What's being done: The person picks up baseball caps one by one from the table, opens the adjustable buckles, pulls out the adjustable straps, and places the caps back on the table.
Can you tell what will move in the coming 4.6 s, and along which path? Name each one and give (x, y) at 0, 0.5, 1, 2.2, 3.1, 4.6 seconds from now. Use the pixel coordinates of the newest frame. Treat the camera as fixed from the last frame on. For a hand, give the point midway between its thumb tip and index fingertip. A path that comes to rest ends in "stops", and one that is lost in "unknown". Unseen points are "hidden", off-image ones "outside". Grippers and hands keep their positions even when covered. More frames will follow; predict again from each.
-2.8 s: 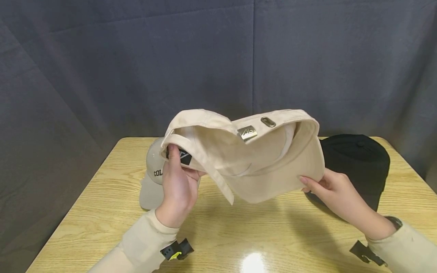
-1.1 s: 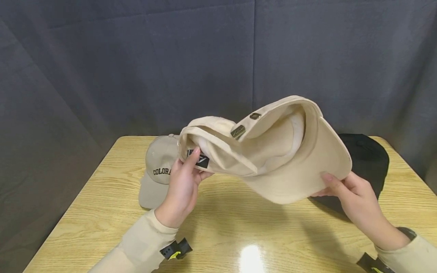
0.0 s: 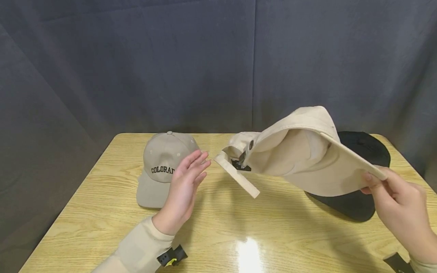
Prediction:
cream baseball cap: (302, 154) (298, 154) (285, 166) (267, 175) (257, 175) (258, 176)
left hand: (204, 156) (205, 160) (207, 163) (206, 167) (206, 169) (207, 173)
right hand: (353, 173) (357, 171) (335, 172) (289, 192) (274, 204) (330, 193)

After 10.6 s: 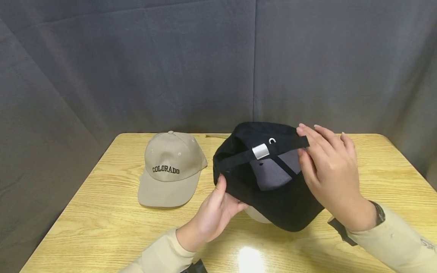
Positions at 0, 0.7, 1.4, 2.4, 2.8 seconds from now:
black baseball cap: (270, 173) (271, 175) (284, 186) (285, 190) hidden
left hand: (239, 167) (245, 175) (252, 173) (250, 150) unknown
right hand: (295, 140) (284, 147) (292, 138) (292, 133) unknown

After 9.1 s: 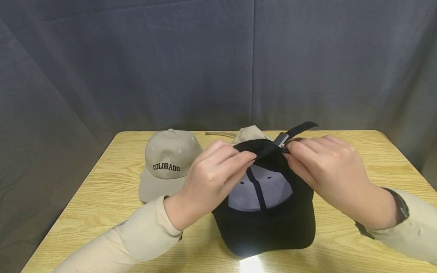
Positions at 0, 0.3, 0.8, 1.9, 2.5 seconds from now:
right hand: (288, 152) (288, 150) (289, 149) (295, 145) (295, 145)

